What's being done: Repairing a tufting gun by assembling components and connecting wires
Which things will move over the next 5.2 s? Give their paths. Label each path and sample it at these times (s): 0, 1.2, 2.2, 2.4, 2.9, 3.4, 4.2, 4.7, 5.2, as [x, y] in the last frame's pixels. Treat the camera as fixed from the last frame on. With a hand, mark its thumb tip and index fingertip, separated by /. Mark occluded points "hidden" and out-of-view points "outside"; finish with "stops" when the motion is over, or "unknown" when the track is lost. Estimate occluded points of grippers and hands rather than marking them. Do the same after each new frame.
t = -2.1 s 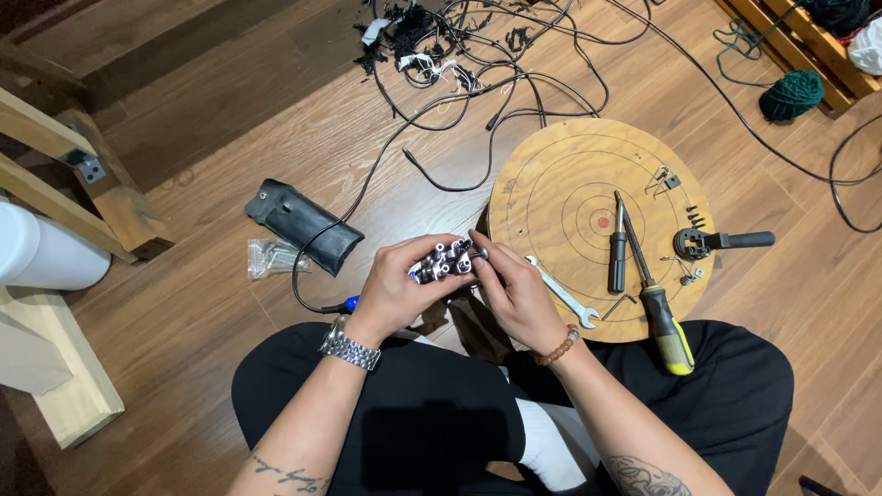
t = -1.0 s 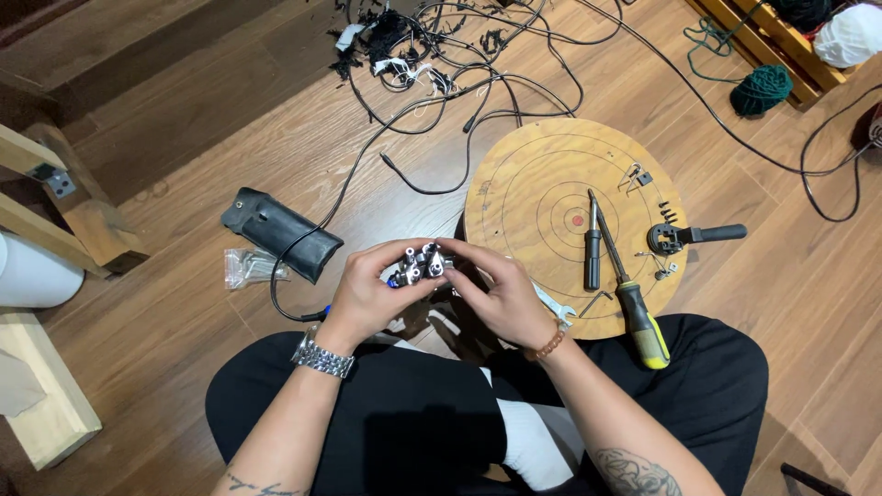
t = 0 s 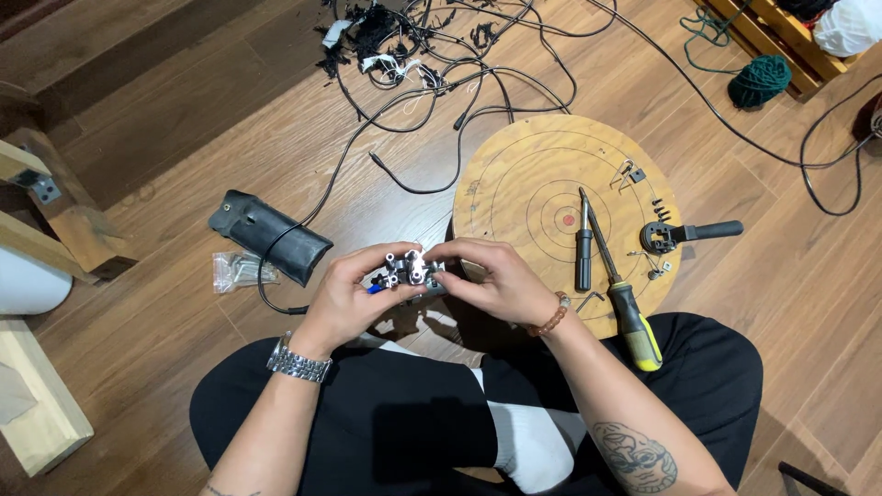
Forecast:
small metal washer: [666, 266] [666, 266] [666, 266] [666, 266] [666, 266] [669, 269] [504, 272] [436, 269] [433, 268]
right hand: [435, 276]/[424, 256] [433, 279]/[421, 257] [449, 268]/[441, 253] [448, 272]/[440, 248] [537, 262]/[537, 235] [672, 274]/[670, 259] [509, 286]/[509, 264] [442, 278]/[434, 263] [438, 276]/[433, 262]

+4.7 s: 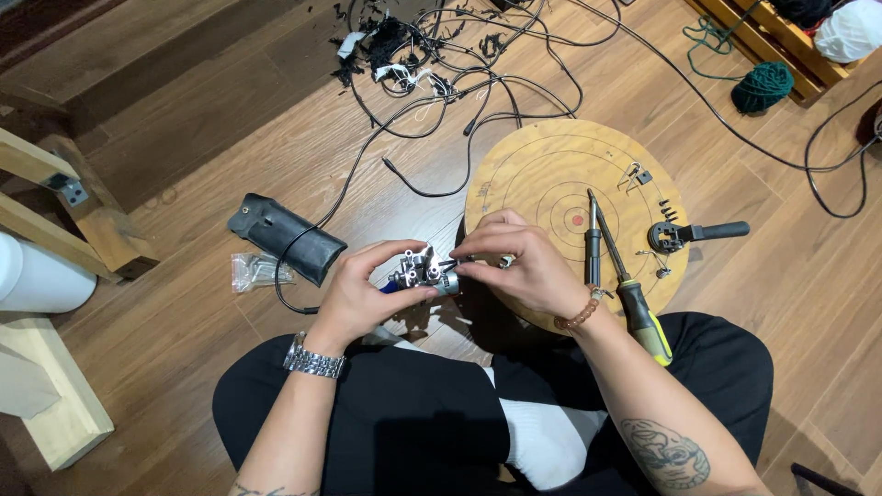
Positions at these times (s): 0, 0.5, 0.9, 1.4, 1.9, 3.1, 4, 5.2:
bent wire yarn guide: [650, 256] [650, 256] [650, 256] [650, 256] [650, 256] [650, 256] [565, 240] [457, 242]
left hand: [433, 295]/[427, 243] [432, 291]/[430, 247] [431, 288]/[432, 245] [432, 288]/[431, 247] [430, 288]/[431, 245] [446, 291]/[436, 234] [441, 277]/[439, 222] [444, 281]/[439, 233]
right hand: [460, 271]/[452, 256] [454, 271]/[450, 257] [448, 273]/[443, 261] [448, 274]/[442, 257] [448, 272]/[442, 262] [642, 228]/[641, 228] [572, 254]/[573, 237] [469, 247]/[470, 238]

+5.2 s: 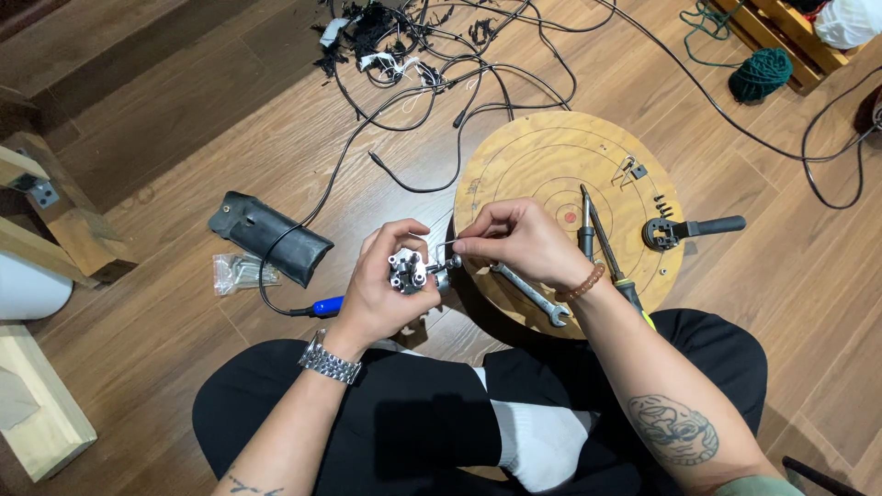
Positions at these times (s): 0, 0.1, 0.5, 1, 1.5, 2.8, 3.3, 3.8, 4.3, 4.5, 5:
small metal nut: [663, 270] [663, 270] [663, 270] [663, 270] [663, 270] [663, 270] [663, 270] [663, 270] [663, 270] [663, 270] [633, 250]
left hand: [432, 285]/[425, 235] [433, 285]/[426, 238] [438, 280]/[433, 247] [437, 276]/[428, 262] [436, 279]/[426, 264] [435, 284]/[427, 260] [432, 285]/[427, 246] [437, 283]/[430, 262] stops
right hand: [458, 249]/[459, 239] [454, 250]/[456, 239] [442, 250]/[443, 241] [453, 242]/[447, 233] [451, 279]/[445, 252] [437, 274]/[432, 260] [440, 272]/[450, 249] [441, 275]/[461, 255] [554, 253]/[555, 240] [670, 257]/[671, 254] [628, 258]/[627, 251]

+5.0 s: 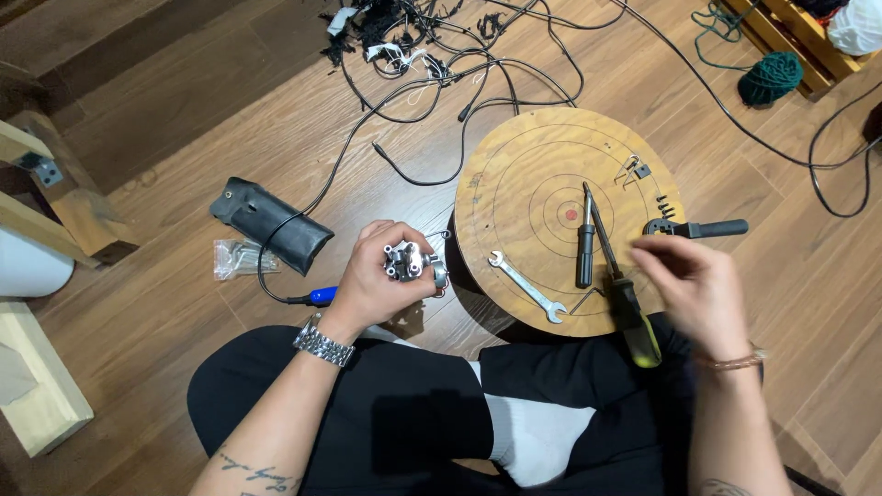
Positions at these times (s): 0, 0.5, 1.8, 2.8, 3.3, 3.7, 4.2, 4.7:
small metal nut: [633, 248] [436, 258] [429, 261] stops
right hand: [627, 257]/[626, 250] [443, 265]/[440, 245] [439, 267]/[435, 253] [436, 269]/[430, 253] [436, 261]/[428, 257] [442, 261]/[436, 253] stops

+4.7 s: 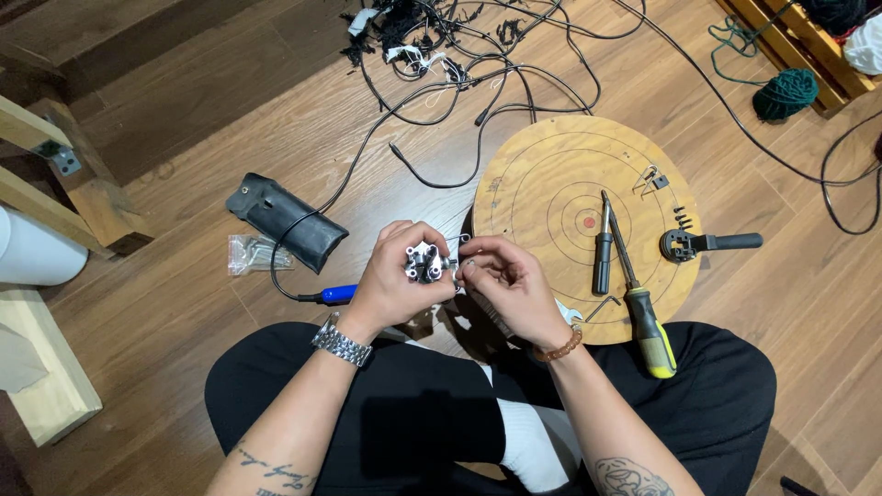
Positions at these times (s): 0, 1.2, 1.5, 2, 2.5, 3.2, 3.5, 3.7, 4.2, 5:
right hand: [466, 267]/[462, 248] [472, 267]/[455, 258] [468, 265]/[459, 248] [459, 265]/[456, 246] [460, 264]/[454, 254] [457, 266]/[451, 257] [458, 259]/[448, 262] [468, 260]/[453, 256] stops

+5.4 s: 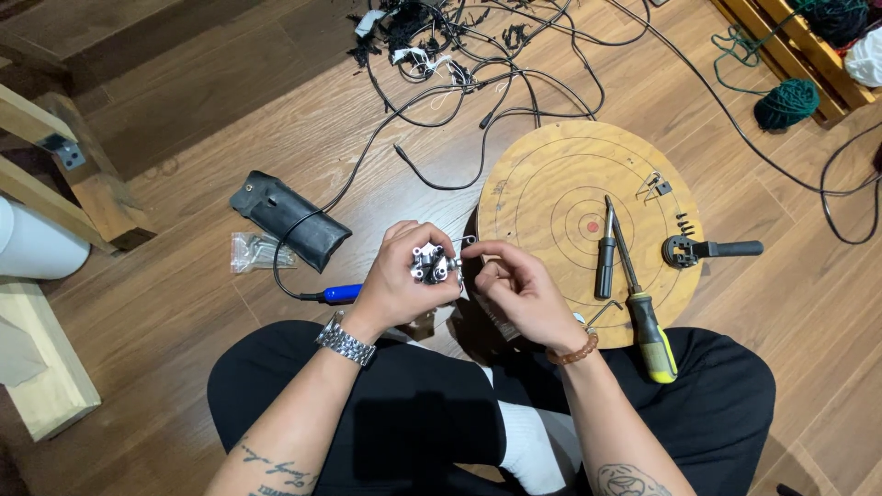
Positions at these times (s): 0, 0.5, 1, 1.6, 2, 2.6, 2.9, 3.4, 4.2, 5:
left hand: [457, 278]/[449, 257] [457, 277]/[449, 256] [457, 276]/[449, 256] [456, 284]/[449, 235] [454, 284]/[451, 242] [453, 284]/[450, 243] [455, 285]/[451, 242] [450, 287]/[444, 249] [452, 290]/[443, 251] [391, 311]/[385, 268]
right hand: [477, 279]/[464, 252] [472, 275]/[460, 256] [462, 266]/[456, 260] [467, 261]/[460, 278] [466, 259]/[457, 279] [466, 261]/[458, 279] [466, 257]/[455, 276] [458, 259]/[462, 280] stops

